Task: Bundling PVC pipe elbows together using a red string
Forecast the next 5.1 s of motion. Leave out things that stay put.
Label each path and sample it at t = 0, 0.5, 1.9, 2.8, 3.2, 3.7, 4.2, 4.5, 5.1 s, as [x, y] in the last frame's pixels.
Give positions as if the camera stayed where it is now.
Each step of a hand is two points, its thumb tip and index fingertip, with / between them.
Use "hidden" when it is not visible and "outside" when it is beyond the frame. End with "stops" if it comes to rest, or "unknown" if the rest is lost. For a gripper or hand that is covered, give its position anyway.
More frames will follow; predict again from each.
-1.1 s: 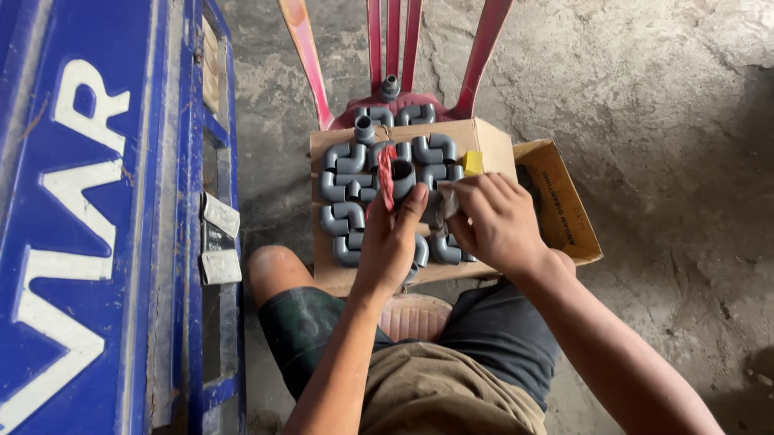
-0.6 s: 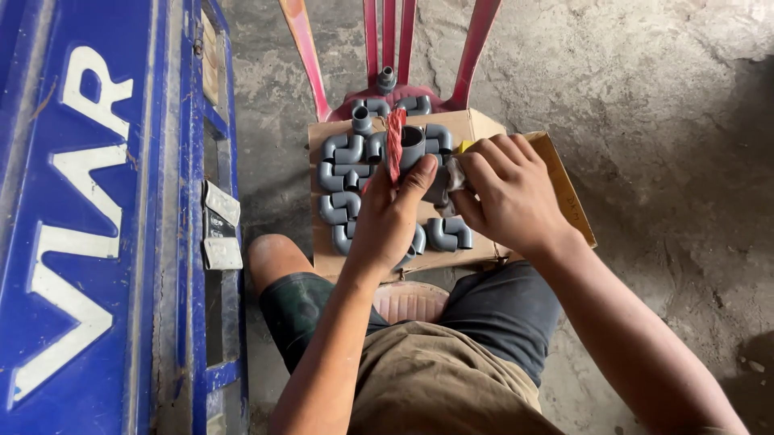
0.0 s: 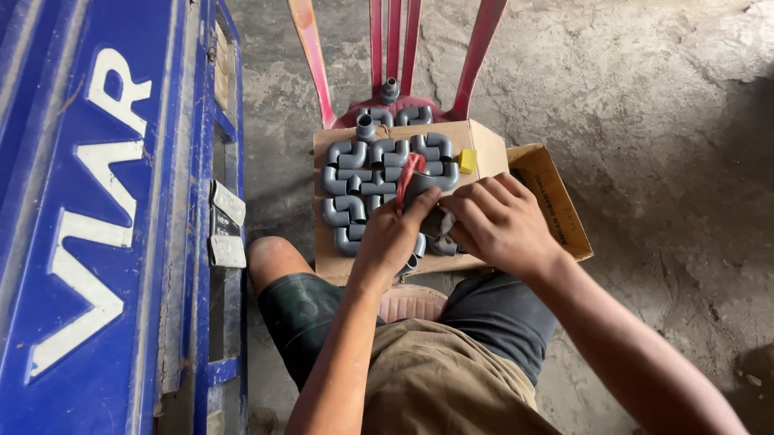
large gray PVC elbow: [423, 197] [417, 201] [406, 202] [394, 204] [432, 190] [407, 196] [466, 189] [468, 187] [444, 205]
red string with tied PVC fittings: [408, 176] [400, 177] [382, 187] [370, 187] [366, 179] [337, 159] [332, 230] [347, 221] [348, 213]
crumpled whitish rag: [445, 221] [450, 207] [438, 212] hidden hidden [424, 209] stops
left hand: [442, 189]/[435, 219] [427, 177]/[415, 213] [405, 182]/[410, 224] [405, 187]/[407, 210] [385, 197]/[402, 192] [346, 150]/[371, 149] [339, 215]/[338, 218] [349, 225]/[326, 210] [344, 181]/[348, 163]
right hand: [454, 215]/[450, 207] [450, 218]/[449, 197] [452, 218]/[443, 208] [403, 223]/[398, 192] [447, 204]/[415, 208] [424, 210]/[404, 225] [489, 206]/[456, 243] [495, 199]/[448, 230] [459, 221]/[443, 223]

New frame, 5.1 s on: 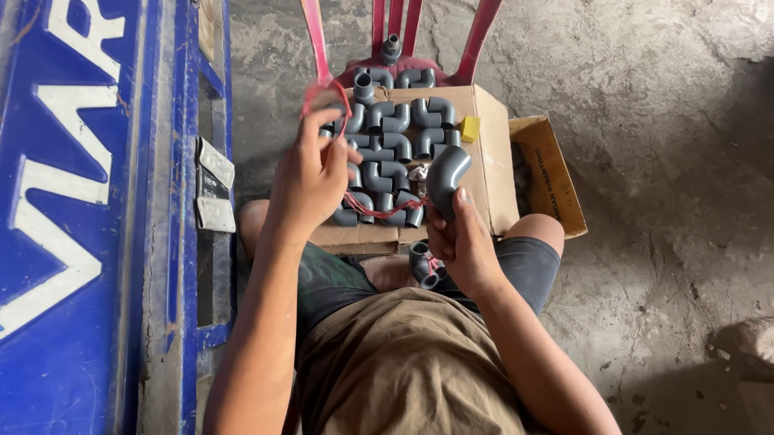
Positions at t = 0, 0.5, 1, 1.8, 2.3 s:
large gray PVC elbow: [446, 176] [418, 192] [400, 216] [401, 221] [391, 228]
red string with tied PVC fittings: [345, 181] [366, 176] [360, 249] stops
left hand: [341, 145]/[345, 126] [381, 151]/[386, 156] [367, 194]/[385, 191] [398, 220]/[405, 182] [394, 236]/[384, 170]
right hand: [461, 194]/[444, 196] [428, 206]/[416, 209] [410, 222]/[410, 237] [419, 207]/[410, 216] [403, 224]/[411, 247]

